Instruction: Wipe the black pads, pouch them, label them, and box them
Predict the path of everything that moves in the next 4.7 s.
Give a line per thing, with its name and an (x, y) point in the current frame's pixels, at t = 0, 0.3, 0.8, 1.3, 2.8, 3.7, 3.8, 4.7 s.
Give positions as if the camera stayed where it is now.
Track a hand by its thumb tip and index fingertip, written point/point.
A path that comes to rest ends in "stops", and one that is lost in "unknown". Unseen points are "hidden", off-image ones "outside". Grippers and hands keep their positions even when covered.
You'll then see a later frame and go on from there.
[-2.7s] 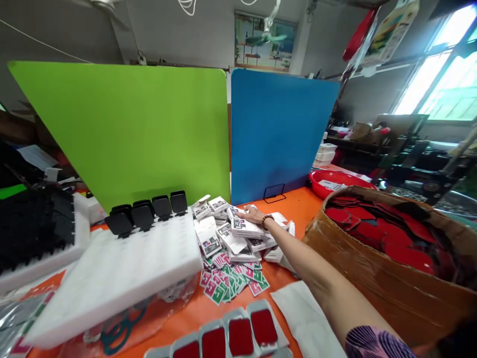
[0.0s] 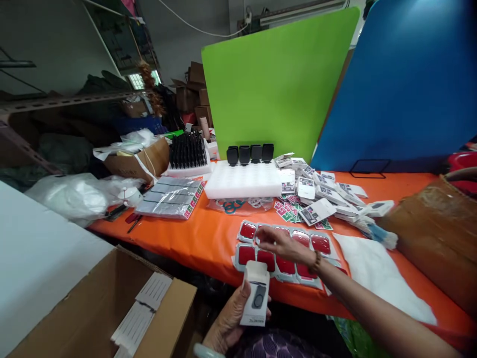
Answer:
white product box: (256, 296) (235, 290) (233, 287) (232, 287) (284, 336) stops
red pad in silver pouch: (247, 231) (247, 231) (246, 232) (242, 221) (281, 299) hidden hidden hidden
left hand: (248, 280)/(266, 292) (221, 277)/(243, 281) (218, 274)/(238, 276) (218, 273)/(239, 279) (287, 340)/(301, 322) (280, 329)/(278, 313) (281, 324)/(281, 315) (274, 308)/(270, 308)
right hand: (260, 248)/(255, 242) (250, 236)/(248, 225) (246, 235)/(247, 225) (239, 218)/(243, 215) (283, 299)/(279, 285) (293, 323)/(290, 312) (293, 322)/(289, 318) (286, 310)/(288, 311)

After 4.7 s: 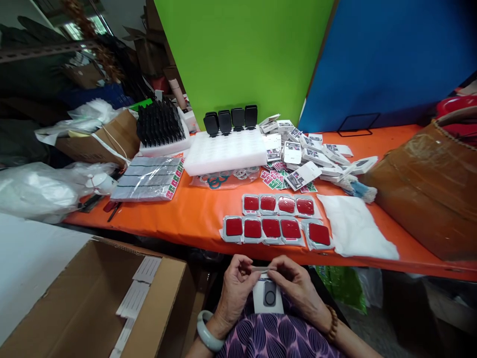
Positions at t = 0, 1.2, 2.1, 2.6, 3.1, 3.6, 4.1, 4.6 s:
white product box: (268, 293) (266, 298) (193, 214) (188, 223) stops
white product box: (303, 176) (303, 176) (300, 175) (299, 170) (254, 237) (242, 274) (215, 264) (214, 263)
left hand: (259, 271)/(255, 271) (261, 282)/(260, 284) (195, 220)/(191, 203) (223, 218)/(212, 199) (260, 251)/(254, 225) (223, 268)/(253, 271) (200, 258)/(216, 249) (199, 258)/(218, 251)
right hand: (270, 271)/(272, 271) (266, 282)/(268, 286) (305, 174)/(315, 166) (307, 167)/(312, 161) (264, 221)/(261, 214) (234, 235)/(243, 247) (230, 236)/(225, 220) (228, 224)/(231, 218)

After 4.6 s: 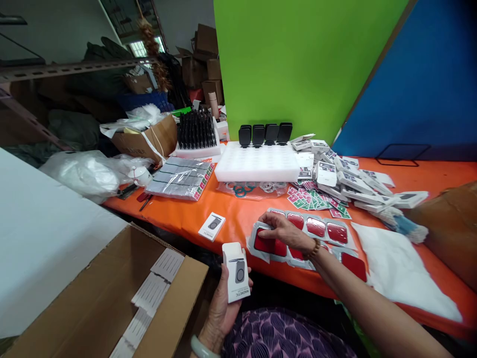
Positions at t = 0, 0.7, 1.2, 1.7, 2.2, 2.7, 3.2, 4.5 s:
white product box: (236, 271) (277, 289) (289, 316) (290, 317) (292, 316) (297, 350) outside (248, 232)
red pad in silver pouch: (262, 241) (280, 253) (284, 279) hidden hidden hidden hidden hidden
left hand: (226, 262)/(242, 259) (263, 275)/(284, 286) (289, 310)/(300, 305) (291, 318)/(278, 286) (289, 304)/(288, 296) (292, 321)/(282, 297) (307, 351)/(300, 341) (256, 240)/(241, 218)
right hand: (259, 234)/(260, 228) (275, 248)/(269, 241) (281, 274)/(280, 268) (289, 309)/(284, 308) (301, 303)/(298, 299) (301, 320)/(304, 304) (312, 354)/(310, 350) (354, 219)/(350, 208)

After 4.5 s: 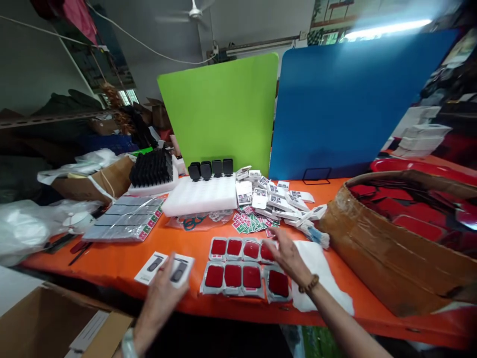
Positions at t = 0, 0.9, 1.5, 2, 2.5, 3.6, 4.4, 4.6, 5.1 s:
white product box: (179, 271) (151, 267) stops
white product box: hidden (263, 207) (221, 287) (189, 311) (179, 305) (201, 320) (201, 348) (202, 346) (203, 356)
red pad in silver pouch: (218, 248) (218, 248) (218, 248) (218, 248) (215, 250) (210, 285) hidden hidden hidden
left hand: (186, 278)/(176, 256) (203, 248)/(210, 254) (210, 278)/(228, 286) (178, 303)/(197, 302) (167, 297)/(188, 296) (191, 321)/(218, 314) (200, 351)/(205, 329) (200, 349)/(205, 329) (205, 334)/(210, 337)
right hand: (266, 242)/(265, 231) (273, 212)/(263, 209) (224, 306)/(206, 296) (215, 250)/(214, 252) (216, 257)/(214, 241) (208, 290)/(207, 273) (204, 342)/(200, 340) (209, 338)/(210, 315) (213, 335)/(218, 347)

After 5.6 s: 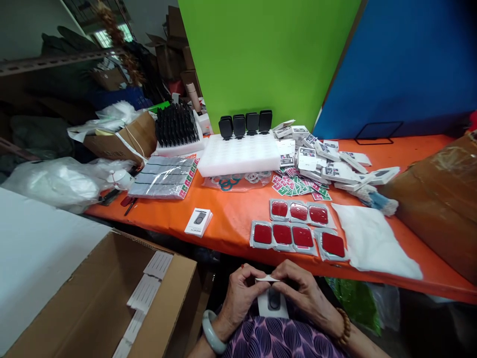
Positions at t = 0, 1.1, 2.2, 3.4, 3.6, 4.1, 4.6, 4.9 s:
white product box: (272, 298) (269, 272) (197, 220) stops
white product box: hidden hidden (317, 173) (252, 273) (242, 261) (242, 259) (263, 270) (270, 280)
red pad in silver pouch: (262, 235) (262, 235) (262, 235) (262, 235) (262, 235) (260, 239) (271, 229) (272, 246)
left hand: (269, 281)/(266, 280) (274, 279)/(265, 251) (235, 221)/(221, 201) (260, 276)/(264, 273) (247, 257)/(251, 253) (244, 252)/(247, 252) (263, 265)/(273, 267) (270, 280)/(284, 276)
right hand: (275, 280)/(273, 286) (270, 260)/(274, 261) (330, 178)/(323, 176) (262, 232)/(258, 221) (263, 236)/(255, 220) (255, 233)/(254, 229) (274, 220)/(275, 213) (273, 238)/(272, 233)

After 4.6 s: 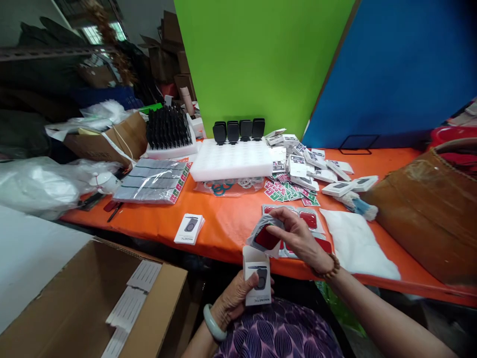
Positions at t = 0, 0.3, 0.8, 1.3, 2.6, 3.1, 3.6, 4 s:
white product box: (257, 277) (265, 288) (271, 297) (269, 295) (270, 302) (268, 301) (268, 303) (266, 279)
red pad in silver pouch: (265, 236) (267, 253) (269, 266) (268, 272) hidden hidden hidden hidden
left hand: (258, 273)/(267, 274) (265, 288)/(278, 283) (274, 310)/(285, 285) (276, 308)/(281, 287) (267, 281)/(262, 281) (263, 279)/(259, 278) (264, 286)/(260, 286) (272, 285)/(261, 258)
right hand: (269, 226)/(270, 220) (268, 244)/(266, 239) (263, 258)/(261, 254) (265, 283)/(265, 275) (272, 282)/(271, 285) (268, 276)/(270, 281) (266, 279)/(267, 285) (267, 265)/(267, 266)

